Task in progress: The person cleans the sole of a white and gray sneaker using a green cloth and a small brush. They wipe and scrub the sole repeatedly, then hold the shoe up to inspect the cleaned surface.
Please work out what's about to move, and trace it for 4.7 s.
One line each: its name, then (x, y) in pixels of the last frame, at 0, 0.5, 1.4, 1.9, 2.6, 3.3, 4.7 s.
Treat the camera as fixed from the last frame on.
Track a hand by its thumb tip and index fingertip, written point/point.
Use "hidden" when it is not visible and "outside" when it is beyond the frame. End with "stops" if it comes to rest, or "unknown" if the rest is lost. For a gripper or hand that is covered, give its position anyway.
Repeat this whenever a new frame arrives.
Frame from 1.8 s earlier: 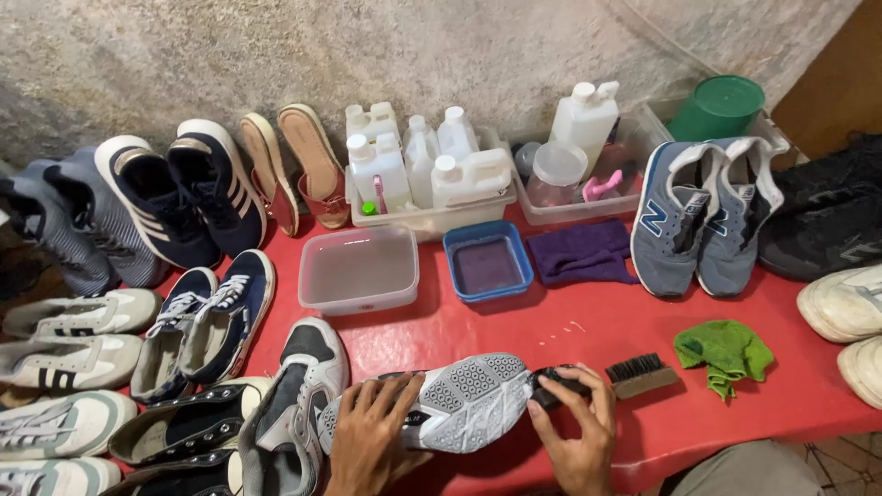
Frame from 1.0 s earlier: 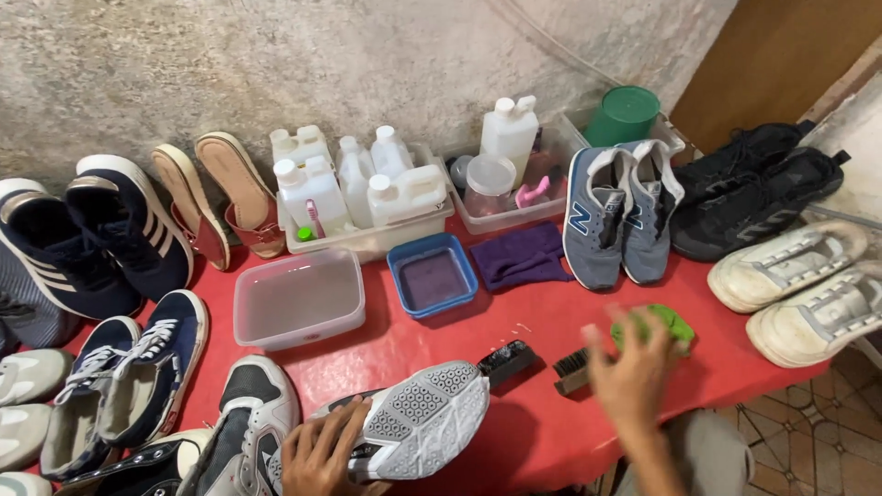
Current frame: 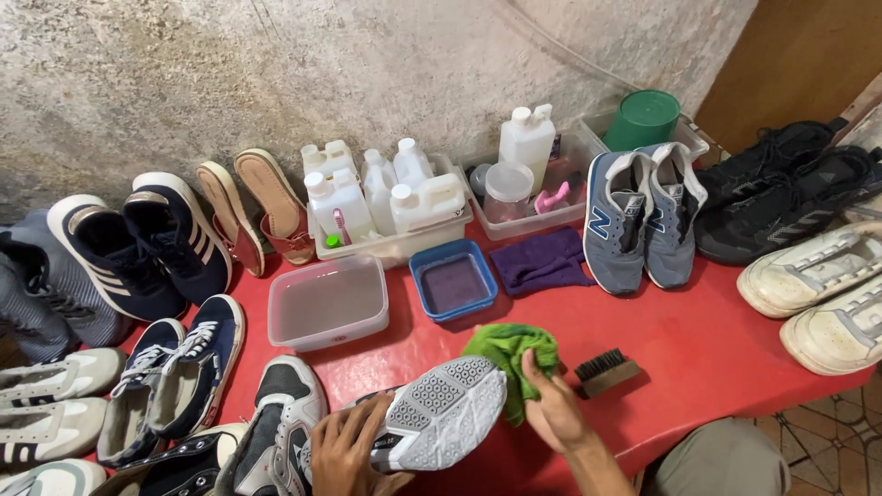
green cloth: (513, 361) (516, 380) (458, 422) (452, 419) (435, 464) (529, 372) (468, 410)
left hand: (422, 471)/(387, 394) (429, 456)/(402, 385) (429, 461)/(401, 385) (428, 454)/(387, 387) (406, 455)/(397, 383) (431, 453)/(386, 385) (425, 474)/(393, 391)
right hand: (524, 353)/(497, 341) (516, 391)/(508, 381) (423, 458)/(463, 401) (460, 481)/(438, 396) outside/(430, 448) (543, 369)/(564, 373) (522, 420)/(470, 396)

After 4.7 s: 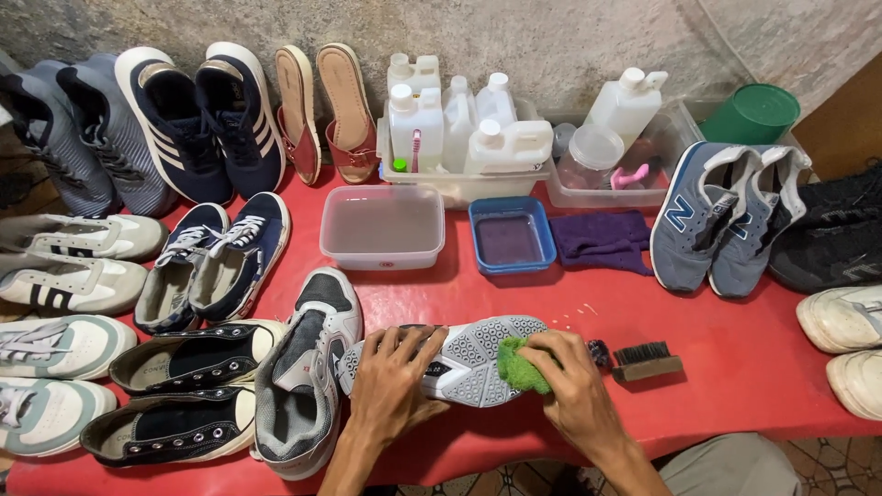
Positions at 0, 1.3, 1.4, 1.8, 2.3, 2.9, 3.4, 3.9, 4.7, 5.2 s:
green cloth: (522, 364) (483, 385) (480, 392) (565, 445) (588, 379) (557, 384) (531, 432) (525, 378) (500, 385) (527, 420)
left hand: (453, 413)/(442, 327) (419, 365)/(443, 327) (421, 378)/(444, 330) (439, 410)/(445, 333) (452, 402)/(462, 325) stops
right hand: (565, 387)/(522, 351) (477, 395)/(439, 382) (472, 403)/(438, 395) (572, 436)/(563, 402) (598, 393)/(570, 367) (545, 395)/(529, 385) (553, 453)/(515, 415) (512, 381)/(501, 369) (507, 396)/(486, 350) (560, 464)/(510, 399)

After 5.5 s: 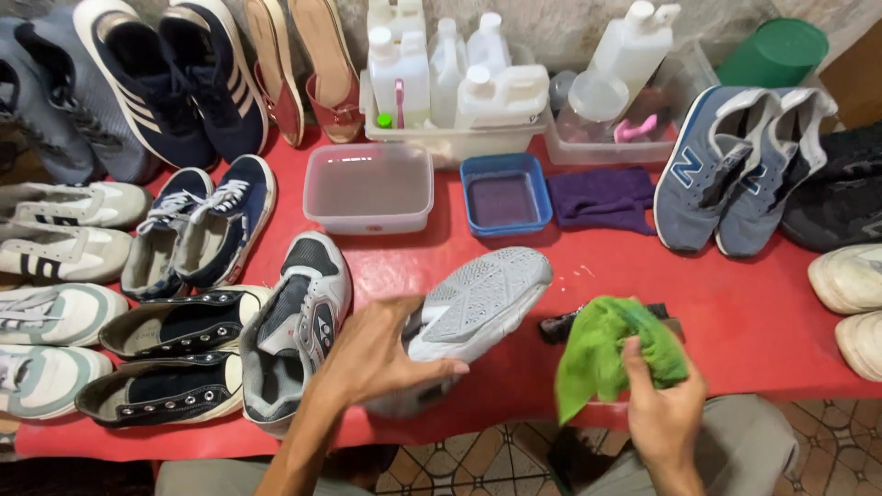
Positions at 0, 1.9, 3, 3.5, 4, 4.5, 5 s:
white and gray sneaker: (462, 320) (452, 371) (431, 367) (430, 368) (430, 344) (433, 329) (435, 326)
green cloth: (613, 351) hidden hidden (514, 347) (648, 402) (759, 303) (739, 336)
left hand: (468, 369)/(437, 310) (458, 425)/(414, 350) (401, 359)/(419, 331) (417, 361)/(432, 330) (441, 384)/(425, 312) (452, 375)/(433, 298) (437, 373)/(433, 297)

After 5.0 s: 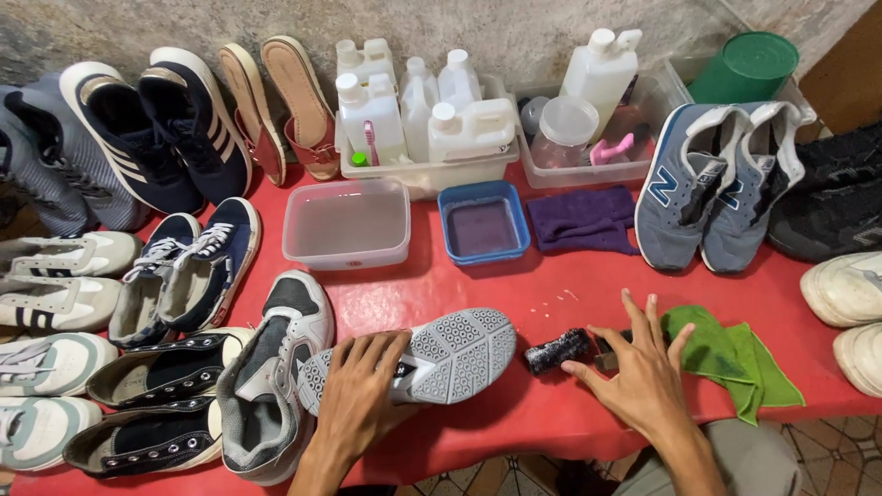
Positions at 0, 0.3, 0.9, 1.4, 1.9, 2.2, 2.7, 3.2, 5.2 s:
white and gray sneaker: (411, 362) (421, 377) (409, 395) (401, 402) (418, 402) (420, 405) (414, 399) (411, 393) (413, 424)
small black brush: (558, 351) (558, 351) (583, 348) (583, 349) (564, 349) (542, 351) (497, 439) outside hidden
left hand: (416, 409)/(405, 333) (429, 416)/(381, 351) (403, 444)/(349, 374) (385, 470)/(339, 385) (358, 434)/(344, 393) (352, 442)/(347, 402) (344, 443)/(341, 402) (348, 419)/(327, 381) (413, 466)/(421, 367)
right hand: (567, 367)/(588, 333) (557, 367)/(582, 337) (567, 371)/(584, 338) (570, 366)/(576, 334) (575, 367)/(574, 332) (556, 372)/(561, 341) (521, 451)/(525, 403) outside/(557, 491) (560, 433)/(531, 408)

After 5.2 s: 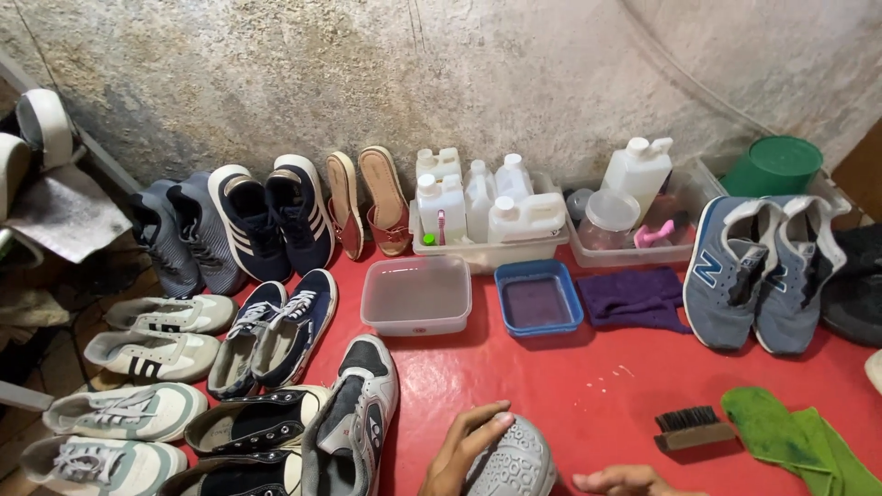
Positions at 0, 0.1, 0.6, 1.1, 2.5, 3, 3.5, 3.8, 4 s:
white and gray sneaker: (510, 466) (518, 469) (510, 478) (517, 476) (523, 454) (522, 452) (520, 454) (518, 450) (523, 456)
small black brush: hidden (630, 484) (588, 452) (595, 456) (580, 446) (567, 455) (562, 459) (577, 432) (556, 464)
left hand: outside/(511, 418) outside/(523, 427) outside/(536, 426) outside/(547, 425) (553, 492)/(543, 405) (542, 487)/(542, 403) (528, 495)/(540, 406) (547, 488)/(538, 401) outside/(539, 408)
right hand: outside/(597, 483) (679, 471)/(628, 451) (582, 476)/(566, 422) outside/(557, 444) (543, 487)/(543, 482) outside/(524, 488) (519, 495)/(515, 494) (538, 474)/(527, 460) (517, 495)/(512, 489)

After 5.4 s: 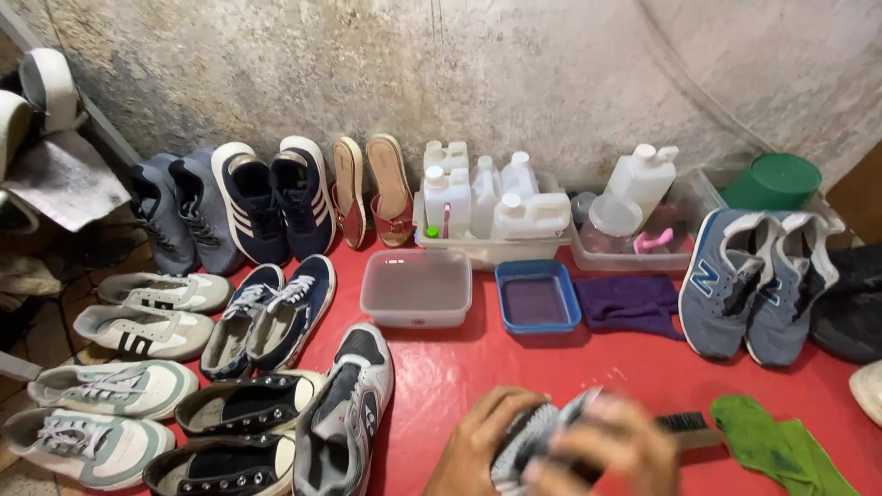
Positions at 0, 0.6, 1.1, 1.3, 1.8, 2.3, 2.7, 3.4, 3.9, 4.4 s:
white and gray sneaker: (521, 449) (515, 451) (510, 454) (518, 454) (516, 448) (514, 445) (517, 452) (506, 451) (517, 436) (519, 427)
small black brush: (568, 441) (559, 437) (557, 441) (571, 449) (569, 440) (565, 434) (563, 410) (567, 431) (570, 435) (568, 423)
left hand: (547, 468)/(550, 405) (535, 471)/(541, 409) (528, 450)/(539, 413) (532, 457)/(543, 420) (524, 439)/(542, 418) (524, 445)/(534, 420) (527, 455)/(530, 414) (526, 456)/(522, 408) (534, 462)/(520, 392) (542, 462)/(519, 384)
right hand: (529, 460)/(521, 468) (534, 453)/(521, 467) (537, 461)/(555, 451) (551, 456)/(565, 425) (532, 429)/(548, 402) (568, 447)/(562, 442) (566, 426)/(559, 399) (546, 474)/(559, 448) (540, 468)/(537, 462) (530, 451)/(525, 453)

